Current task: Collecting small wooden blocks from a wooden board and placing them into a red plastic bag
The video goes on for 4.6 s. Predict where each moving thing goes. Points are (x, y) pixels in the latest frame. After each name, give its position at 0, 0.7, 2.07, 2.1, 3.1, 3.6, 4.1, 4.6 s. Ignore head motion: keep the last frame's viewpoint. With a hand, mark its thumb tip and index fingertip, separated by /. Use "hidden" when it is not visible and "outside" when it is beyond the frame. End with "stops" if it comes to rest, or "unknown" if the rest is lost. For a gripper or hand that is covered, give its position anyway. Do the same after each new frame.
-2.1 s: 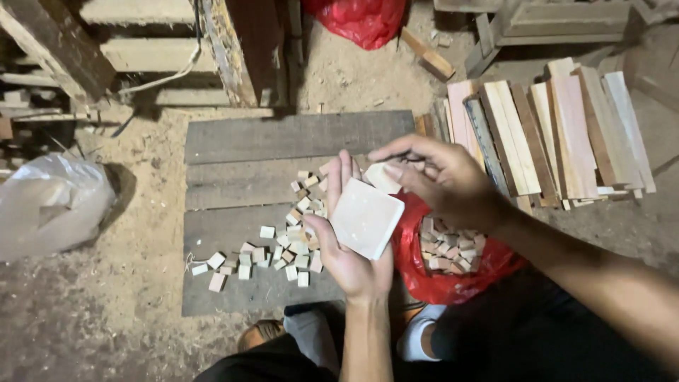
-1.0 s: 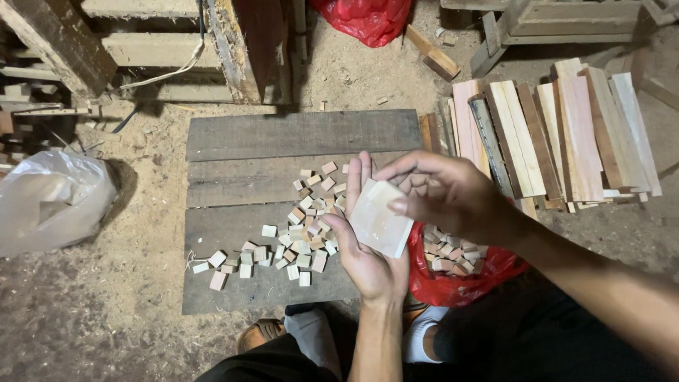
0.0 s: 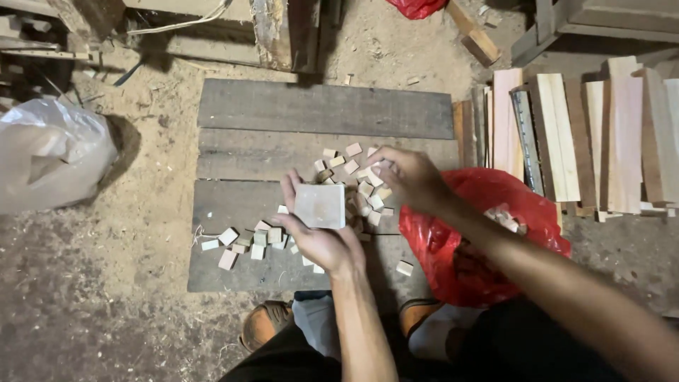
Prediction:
square piece of pale sandpaper: (319, 206) (427, 191) (469, 207) (468, 207) (468, 197) (443, 208) stops
small pale wooden block: (381, 167) hidden (407, 155) (407, 155) (407, 155) hidden hidden hidden
small reddish wooden block: hidden hidden (473, 224) (472, 223) (519, 206) (450, 189) (439, 180) (440, 194)
left hand: (271, 219)/(280, 178) (373, 181)/(400, 139) (429, 181)/(465, 163) (428, 181)/(464, 162) (427, 175)/(458, 141) (401, 197)/(429, 144) (390, 199)/(422, 146) (390, 198)/(425, 143)
right hand: (380, 171)/(371, 164) (497, 180)/(486, 167) (476, 227)/(473, 216) (476, 226)/(474, 215) (525, 215)/(514, 189) (456, 200)/(453, 196) (441, 189)/(439, 183) (442, 203)/(438, 195)

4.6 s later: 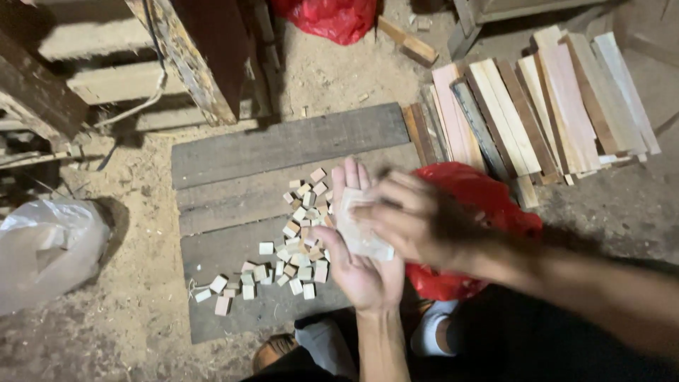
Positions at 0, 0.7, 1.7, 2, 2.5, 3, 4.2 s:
square piece of pale sandpaper: (362, 224) (363, 231) (353, 217) (352, 216) (346, 215) (347, 225) (354, 221)
small reddish wooden block: (361, 212) (371, 235) (361, 209) (360, 207) (359, 235) (359, 226) (374, 202)
left hand: (310, 227)/(339, 168) (311, 232)/(339, 170) (301, 218)/(330, 162) (300, 216)/(330, 161) (295, 226)/(324, 169) stops
right hand: (365, 220)/(358, 214) (368, 244)/(363, 240) (360, 211)/(362, 207) (365, 207)/(363, 204) (360, 249)/(362, 249) (365, 241)/(358, 236) (383, 203)/(371, 195)

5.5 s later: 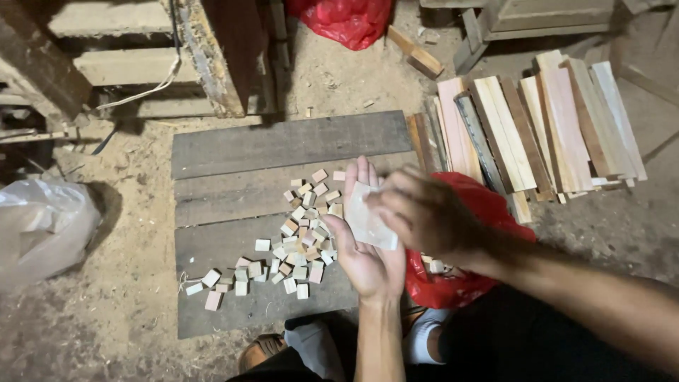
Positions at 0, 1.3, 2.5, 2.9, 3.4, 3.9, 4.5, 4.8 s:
small reddish wooden block: (372, 199) (364, 227) (372, 193) (366, 212) (360, 237) (367, 200) stops
left hand: (322, 215)/(352, 165) (311, 218)/(342, 166) (315, 215)/(346, 165) (316, 215)/(343, 166) (306, 224)/(339, 169) (315, 218)/(347, 167) (310, 221)/(342, 167) (308, 219)/(344, 166)
right hand: (379, 204)/(381, 204) (376, 241)/(373, 243) (383, 199)/(365, 183) (376, 220)/(367, 215) (367, 249)/(355, 242) (374, 203)/(365, 202) (372, 209)/(367, 204) (372, 210)/(364, 198)

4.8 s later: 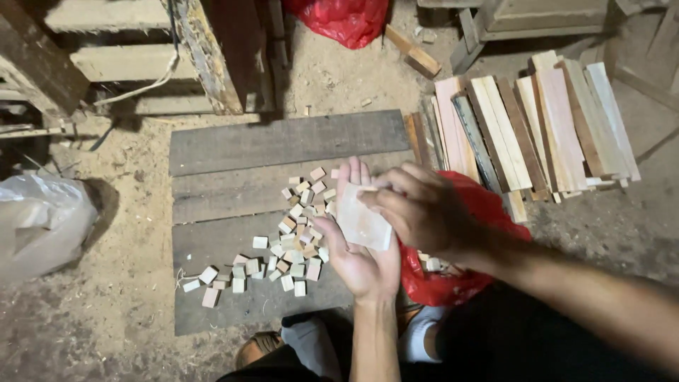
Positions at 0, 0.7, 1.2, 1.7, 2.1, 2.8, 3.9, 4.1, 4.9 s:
square piece of pale sandpaper: (364, 218) (368, 209) (373, 213) (362, 213) (359, 213) (361, 215) (361, 214) (388, 222) (372, 216)
small reddish wooden block: (367, 195) (383, 182) (382, 192) (374, 221) (365, 218) (367, 204) (367, 226) (390, 175) (391, 192)
left hand: (310, 217)/(346, 165) (310, 207)/(346, 156) (320, 211)/(355, 162) (308, 212)/(342, 161) (308, 215)/(343, 164) (315, 214)/(346, 164) (313, 216)/(346, 165) (335, 222)/(369, 168) (317, 219)/(348, 166)
right hand: (373, 209)/(364, 197) (392, 179)/(382, 166) (397, 189)/(382, 179) (388, 222)/(372, 213) (374, 224)/(371, 222) (377, 210)/(362, 208) (370, 234)/(364, 230) (394, 176)/(388, 169) (398, 208)/(386, 178)

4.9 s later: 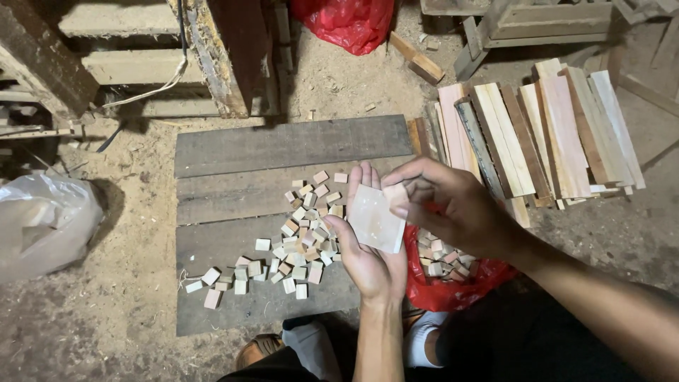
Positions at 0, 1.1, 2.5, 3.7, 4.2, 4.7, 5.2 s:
square piece of pale sandpaper: (377, 219) (298, 225) (449, 224) (420, 219) (399, 217) (398, 221) (375, 201)
small reddish wooden block: (396, 195) (381, 186) hidden hidden hidden hidden hidden
small yellowish wooden block: hidden hidden hidden hidden (442, 208) (392, 196) (377, 223)
left hand: (323, 220)/(353, 169) (248, 238)/(263, 193) (412, 200)/(445, 179) (378, 201)/(413, 177) (351, 202)/(382, 165) (363, 201)/(384, 163) (336, 205)/(365, 160)
right hand: (402, 211)/(392, 181) (379, 191)/(376, 184) (469, 223)/(462, 212) (417, 240)/(417, 237) (443, 226)/(448, 189) (397, 207)/(390, 195) (384, 231)/(377, 226)

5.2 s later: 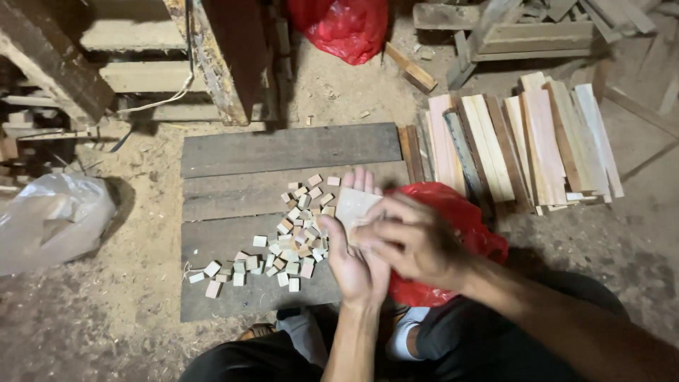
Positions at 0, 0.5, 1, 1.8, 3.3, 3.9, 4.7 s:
small yellowish wooden block: (360, 233) (356, 228) (364, 193) (361, 210) (358, 207) (347, 235) (367, 224)
right hand: (366, 241)/(359, 236) (360, 237)/(356, 231) (367, 197)/(368, 193) (359, 213)/(361, 212) (372, 198)/(363, 195) (350, 246)/(348, 242) (351, 231)/(362, 226)

